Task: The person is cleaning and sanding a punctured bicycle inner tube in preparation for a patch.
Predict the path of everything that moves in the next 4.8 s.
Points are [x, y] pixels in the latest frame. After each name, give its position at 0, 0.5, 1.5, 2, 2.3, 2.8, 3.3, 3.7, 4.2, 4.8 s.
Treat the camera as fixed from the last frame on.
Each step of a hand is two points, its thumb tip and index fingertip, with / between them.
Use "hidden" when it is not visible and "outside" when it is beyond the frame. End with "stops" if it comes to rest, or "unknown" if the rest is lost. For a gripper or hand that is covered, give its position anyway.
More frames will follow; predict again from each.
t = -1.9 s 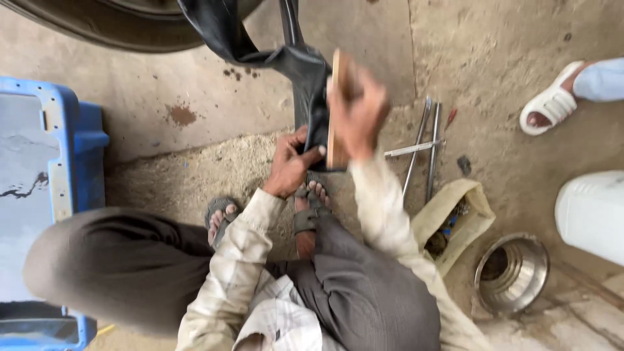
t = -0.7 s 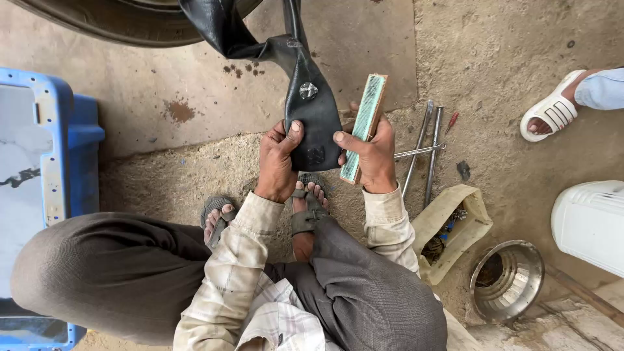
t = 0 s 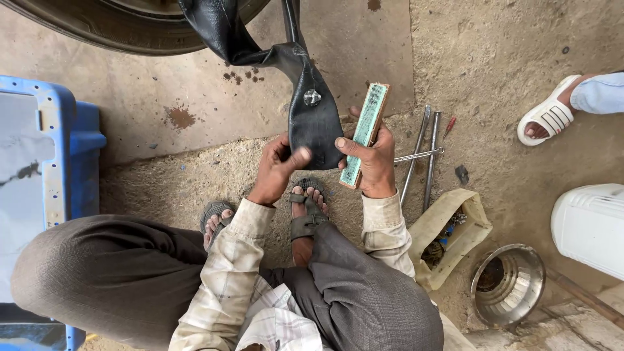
black rubber inner tube: [305, 78] [312, 63] [325, 55] [315, 63] [309, 66] [309, 62] [308, 66] [309, 69] [325, 69] [315, 71]
wooden sanding block with green face: [365, 135] [383, 133] [390, 130] [350, 170] [404, 70] [403, 84] [375, 129] [399, 101] [387, 137] [340, 144]
left hand: [301, 145]/[308, 137] [331, 146]/[329, 132] [337, 142]/[338, 138] [329, 145]/[333, 135] [328, 143]/[333, 132] [323, 146]/[325, 137] [317, 151]/[319, 137] [323, 149]/[325, 129] [332, 155]/[330, 151] [323, 158]/[329, 154]
right hand: [338, 142]/[351, 110] [393, 129]/[381, 105] [385, 119]/[402, 105] [364, 141]/[374, 126] [387, 57]/[410, 44] [385, 74]/[404, 61] [375, 109]/[396, 90] [379, 92]/[399, 78] [386, 117]/[409, 101] [335, 121]/[346, 106]

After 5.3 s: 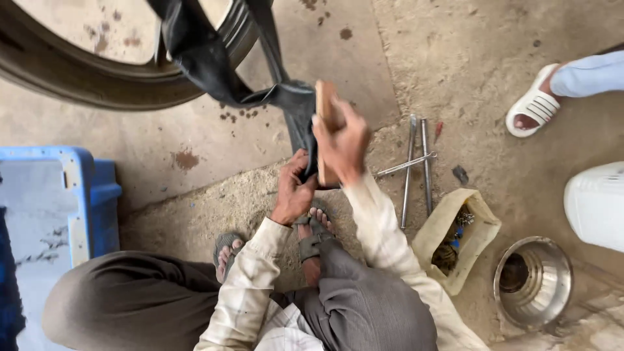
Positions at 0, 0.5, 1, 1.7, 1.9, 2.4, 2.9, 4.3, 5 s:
black rubber inner tube: [296, 98] [296, 115] [289, 124] [284, 127] [286, 126] [313, 122] [314, 119] [330, 110] [331, 113]
wooden sanding block with green face: [326, 133] [356, 167] [341, 172] [353, 175] [354, 174] [375, 174] [377, 164] [383, 119] [363, 196]
left hand: [321, 184]/[324, 177] [301, 167]/[310, 169] [286, 164]/[288, 173] [307, 167]/[306, 176] [306, 165]/[306, 177] [310, 164]/[312, 176] [310, 160]/[319, 165] [355, 164]/[355, 168] [355, 174]/[354, 169]
right hand: [322, 127]/[330, 118] [343, 160]/[347, 147] [314, 177]/[327, 156] [328, 178]/[344, 156] [330, 177]/[347, 155] [345, 174]/[362, 151] [348, 168]/[362, 148] [391, 100]/[403, 92] [380, 141]/[395, 137]

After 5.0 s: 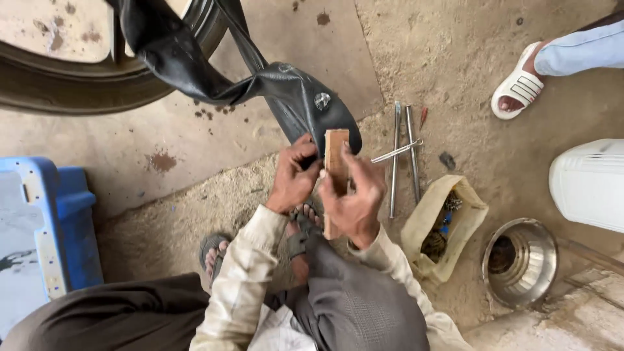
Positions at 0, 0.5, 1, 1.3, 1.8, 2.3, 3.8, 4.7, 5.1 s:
black rubber inner tube: [294, 88] [287, 92] [285, 82] [290, 79] [288, 95] [283, 95] [276, 94] [278, 94] [277, 105]
wooden sanding block with green face: [335, 181] [330, 163] [331, 128] [350, 161] [327, 185] [328, 154] [361, 148] [382, 97] [355, 89]
left hand: [326, 156]/[325, 151] [320, 160]/[330, 151] [321, 167]/[329, 156] [318, 164]/[318, 162] [317, 169]/[323, 159] [313, 174]/[321, 161] [309, 164]/[310, 154] [316, 168]/[319, 159] [315, 165]/[308, 165]
right hand: [351, 118]/[367, 112] [321, 147]/[334, 126] [328, 120]/[337, 111] [354, 134]/[368, 113] [321, 159]/[331, 144] [320, 127]/[328, 115] [363, 142]/[358, 118] [360, 88]/[382, 74] [350, 77]/[373, 62]

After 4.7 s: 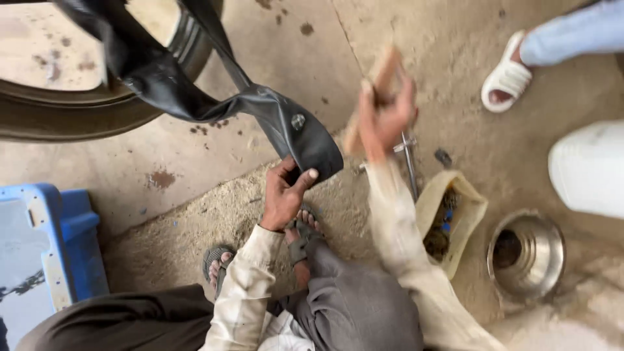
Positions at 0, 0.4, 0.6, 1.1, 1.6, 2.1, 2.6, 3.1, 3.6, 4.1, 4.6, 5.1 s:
black rubber inner tube: [273, 105] [274, 116] [281, 115] [278, 110] [279, 108] [275, 110] [268, 119] [270, 110] [276, 115] [279, 110] [258, 118] [254, 116]
wooden sanding block with green face: [371, 99] [347, 95] [328, 200] [327, 166] [319, 127] [317, 114] [331, 108] [357, 107] [366, 132] [340, 179] [348, 148] [332, 148]
left hand: [314, 172]/[317, 164] [315, 171]/[308, 171] [314, 178]/[318, 173] [313, 179]/[317, 173] [312, 186]/[317, 178] [310, 182]/[309, 182] [308, 178]/[310, 169] [300, 179]/[306, 163] [299, 186]/[305, 166] [303, 191]/[303, 187] [284, 186]/[286, 176] [271, 167]/[276, 158]
right hand: [349, 93]/[370, 78] [340, 84]/[362, 68] [323, 167]/[333, 135] [317, 143]/[325, 124] [315, 118]/[324, 107] [314, 103]/[327, 90] [326, 96]/[347, 81] [341, 100]/[359, 83] [353, 117]/[371, 103] [342, 152]/[356, 130] [335, 142]/[331, 125] [304, 161]/[315, 134]

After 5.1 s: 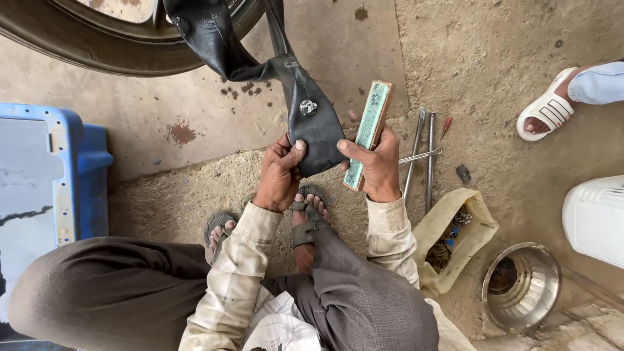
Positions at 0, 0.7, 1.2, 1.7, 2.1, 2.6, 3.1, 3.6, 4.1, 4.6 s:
black rubber inner tube: [296, 86] [310, 79] [306, 78] [310, 81] [311, 80] [307, 77] [306, 73] [307, 84] [302, 95] [297, 78]
wooden sanding block with green face: [369, 136] [376, 136] [381, 141] [415, 104] [392, 89] [410, 108] [381, 152] [346, 185] [336, 182] [374, 142]
left hand: [302, 142]/[307, 134] [333, 174]/[328, 157] [333, 154]/[330, 145] [332, 152]/[339, 144] [333, 154]/[340, 145] [326, 160]/[333, 147] [329, 160]/[331, 149] [326, 169]/[329, 164] [320, 176]/[326, 165] [319, 158]/[319, 144]
right hand: [339, 142]/[353, 118] [358, 134]/[360, 114] [397, 134]/[374, 117] [390, 96]/[412, 68] [378, 86]/[404, 66] [389, 102]/[408, 81] [379, 132]/[401, 109] [347, 155]/[366, 133] [334, 145]/[345, 118] [396, 126]/[367, 113]

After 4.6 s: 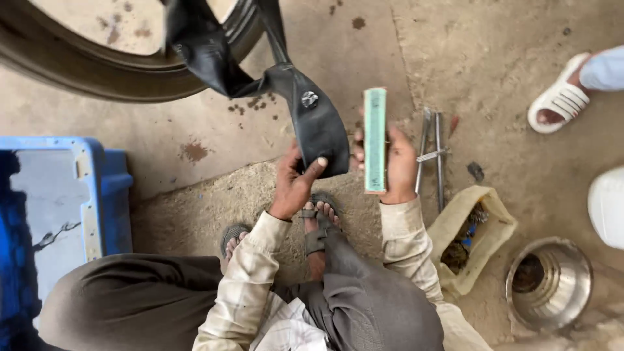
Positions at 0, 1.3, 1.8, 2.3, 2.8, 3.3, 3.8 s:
black rubber inner tube: [296, 86] [311, 82] [314, 84] [309, 93] stops
wooden sanding block with green face: [375, 140] [346, 130] [345, 107] [354, 90] [380, 83] [395, 113] [359, 156]
left hand: [323, 160]/[323, 146] [335, 161]/[343, 154] [336, 164]/[339, 160] [329, 161]/[321, 160] [326, 163]/[326, 156] stops
right hand: [395, 123]/[366, 112] [340, 121]/[352, 101] [342, 91]/[361, 67] [354, 72]/[372, 57] [370, 72]/[386, 58] [380, 103]/[401, 87] [362, 126]/[382, 109]

